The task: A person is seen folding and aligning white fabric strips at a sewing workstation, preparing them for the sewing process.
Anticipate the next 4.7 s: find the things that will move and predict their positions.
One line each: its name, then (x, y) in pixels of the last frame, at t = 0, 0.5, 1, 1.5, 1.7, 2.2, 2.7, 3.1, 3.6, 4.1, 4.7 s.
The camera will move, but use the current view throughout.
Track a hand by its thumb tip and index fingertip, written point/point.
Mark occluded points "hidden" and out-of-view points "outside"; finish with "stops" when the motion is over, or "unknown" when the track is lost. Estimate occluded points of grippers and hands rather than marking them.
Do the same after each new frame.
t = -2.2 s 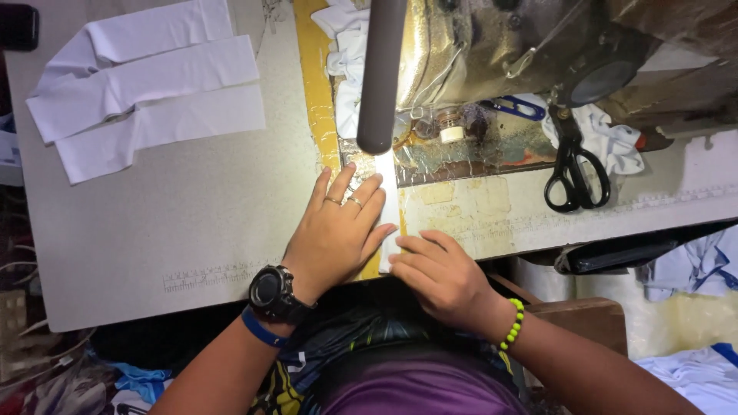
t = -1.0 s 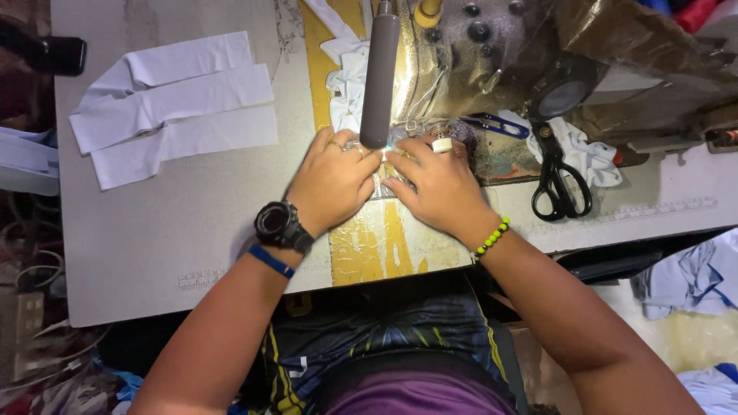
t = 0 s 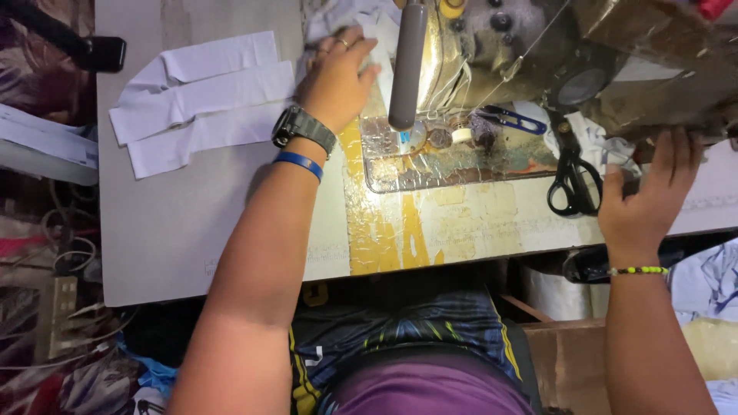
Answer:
white fabric strip: (208, 134) (215, 172) (189, 188) (321, 215) (335, 229) (370, 247) (315, 226) (395, 404) (382, 275) (383, 254) (396, 236)
left hand: (374, 68)/(375, 44) (304, 181)/(306, 181) (282, 170)/(283, 179) (330, 182)/(335, 192) (321, 195)/(329, 195) (368, 233)/(372, 226) (82, 212)/(73, 205) (408, 304)/(405, 298) (363, 219)/(361, 207) (375, 177)/(370, 171) (380, 150)/(384, 149)
right hand: (615, 163)/(664, 134) (623, 165)/(669, 137) (629, 165)/(670, 139) (343, 217)/(351, 196) (345, 211)/(339, 207) (387, 233)/(392, 234) (515, 204)/(518, 212) (385, 363)/(375, 313) (359, 301)/(362, 286) (379, 276)/(380, 268) (407, 266)/(390, 252)

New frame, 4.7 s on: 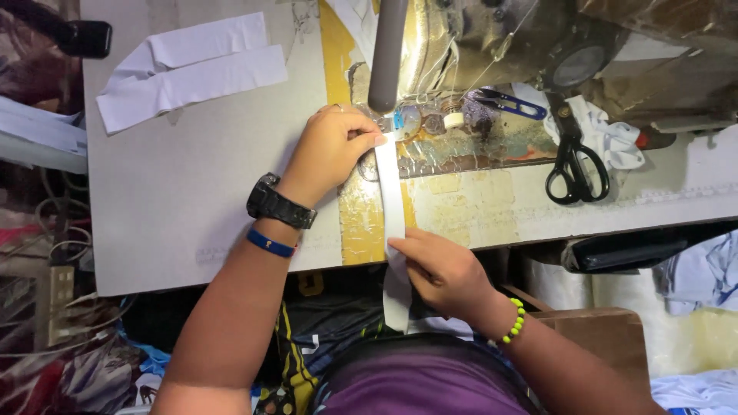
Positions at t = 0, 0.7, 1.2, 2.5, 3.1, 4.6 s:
white fabric strip: (394, 225) (402, 205) (403, 217) (394, 249) (400, 237) (397, 218)
left hand: (379, 137)/(383, 135) (394, 137)/(389, 134) (403, 135)/(382, 129) (396, 302)/(413, 304) (412, 332)/(397, 337) (400, 280)/(413, 289)
right hand: (406, 256)/(388, 241) (410, 232)/(397, 223) (482, 181)/(467, 175) (411, 354)/(410, 322) (420, 299)/(400, 278) (416, 193)/(406, 180)

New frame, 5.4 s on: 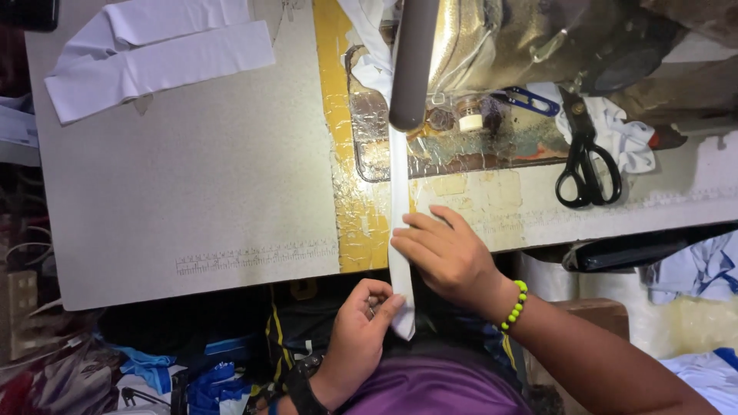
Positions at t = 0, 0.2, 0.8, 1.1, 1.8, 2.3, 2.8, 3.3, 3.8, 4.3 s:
white fabric strip: (399, 202) (396, 189) (401, 204) (400, 212) (432, 239) (419, 218) (405, 179) (404, 154) (391, 126) (361, 58)
left hand: (401, 297)/(396, 300) (404, 292)/(393, 284) (401, 259)/(403, 263) (403, 286)/(411, 296) (409, 289)/(411, 313) (401, 217)/(392, 183) (403, 219)/(394, 184) (386, 209)/(396, 184) (380, 180)/(398, 164) (380, 137)/(392, 127)
right hand: (410, 244)/(397, 242) (403, 222)/(394, 220) (408, 150)/(393, 147) (430, 239)/(422, 235) (439, 317)/(423, 312) (435, 336)/(415, 320) (416, 286)/(407, 276) (399, 210)/(395, 205) (399, 177)/(401, 165) (416, 159)/(419, 131)

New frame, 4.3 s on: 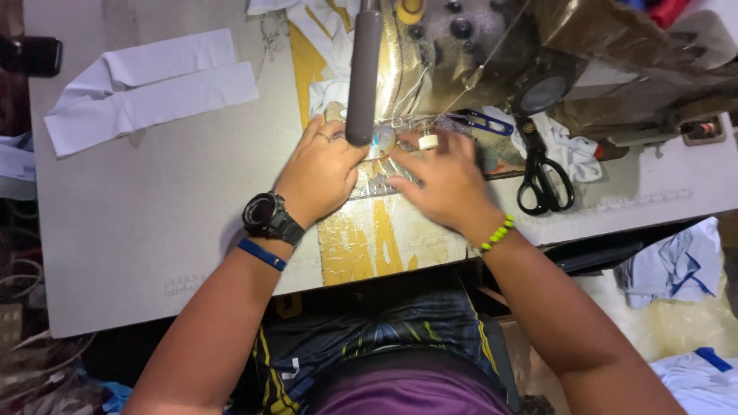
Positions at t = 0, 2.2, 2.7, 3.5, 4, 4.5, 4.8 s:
white fabric strip: (153, 104) (229, 186) (209, 179) (349, 300) (382, 252) (370, 247) (368, 242)
white fabric strip: hidden (172, 209) (188, 196) stops
left hand: (357, 160)/(368, 151) (318, 223)/(308, 233) (147, 144)/(140, 133) (337, 271)/(329, 229) (376, 217)/(374, 200) (358, 204)/(355, 190) (353, 191)/(349, 187)

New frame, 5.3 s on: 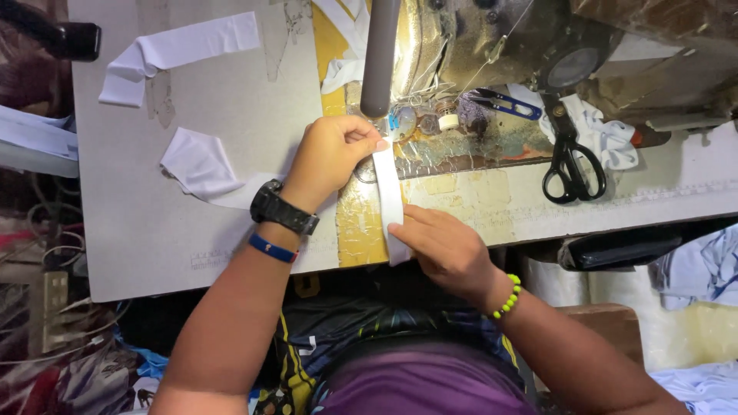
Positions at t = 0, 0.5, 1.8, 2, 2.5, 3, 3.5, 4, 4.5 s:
white fabric strip: (391, 205) (394, 199) (398, 206) (398, 202) (395, 224) (397, 228) (398, 222) (394, 198) (391, 185)
left hand: (378, 145)/(380, 141) (386, 136)/(378, 131) (396, 143)/(382, 121) (398, 139)/(381, 120) (399, 298)/(394, 292) (403, 305)/(402, 307) (413, 322)/(414, 325) (395, 286)/(399, 280) (395, 266)/(402, 272)
right hand: (406, 233)/(386, 225) (400, 217)/(388, 212) (632, 155)/(654, 127) (457, 282)/(454, 274) (394, 340)/(409, 331) (428, 286)/(428, 273) (411, 295)/(398, 280) (395, 224)/(390, 223) (408, 166)/(390, 164)

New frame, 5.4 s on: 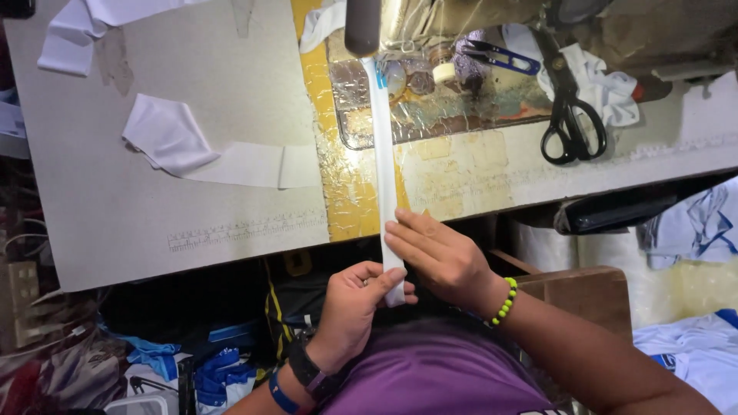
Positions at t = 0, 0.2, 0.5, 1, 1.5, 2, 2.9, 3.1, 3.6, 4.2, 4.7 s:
white fabric strip: (386, 173) (385, 171) (385, 159) (379, 161) (384, 150) (382, 136) (384, 119) (383, 109) (380, 114) (375, 97) (338, 46)
left hand: (401, 271)/(400, 279) (396, 271)/(402, 276) (382, 258)/(381, 255) (380, 233)/(377, 237) (395, 237)/(395, 245) (387, 237)/(391, 242) (384, 179)/(389, 191) (384, 178)/(387, 191) (395, 144)/(382, 113) (378, 146)/(380, 126) (372, 143)/(380, 124)
right hand: (403, 256)/(388, 238) (398, 253)/(385, 236) (399, 198)/(384, 197) (389, 133)/(377, 133) (407, 178)/(397, 162) (398, 198)/(384, 197) (399, 179)/(395, 167) (397, 189)/(394, 181) (387, 202)/(379, 198) (383, 156)/(379, 152) (386, 134)/(384, 120)

